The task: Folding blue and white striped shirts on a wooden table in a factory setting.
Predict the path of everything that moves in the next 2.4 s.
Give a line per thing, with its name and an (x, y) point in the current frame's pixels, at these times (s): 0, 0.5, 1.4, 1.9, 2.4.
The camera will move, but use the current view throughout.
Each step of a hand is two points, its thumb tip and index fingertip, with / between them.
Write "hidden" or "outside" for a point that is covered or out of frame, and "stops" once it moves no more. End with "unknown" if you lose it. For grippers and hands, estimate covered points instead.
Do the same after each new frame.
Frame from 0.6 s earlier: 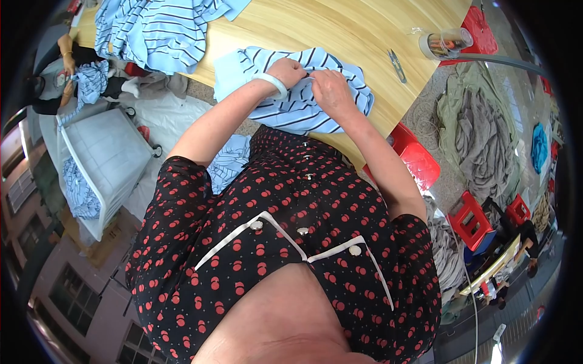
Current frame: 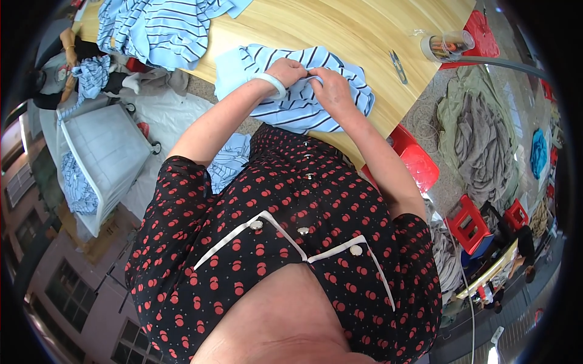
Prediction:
left hand: (305, 72)/(301, 80) (306, 78)/(300, 76) (296, 78)/(296, 77) (300, 76)/(298, 75) (315, 85)/(320, 82)
right hand: (314, 81)/(314, 78) (316, 78)/(315, 76) (311, 81)/(307, 78) (321, 84)/(318, 81) (328, 84)/(324, 80)

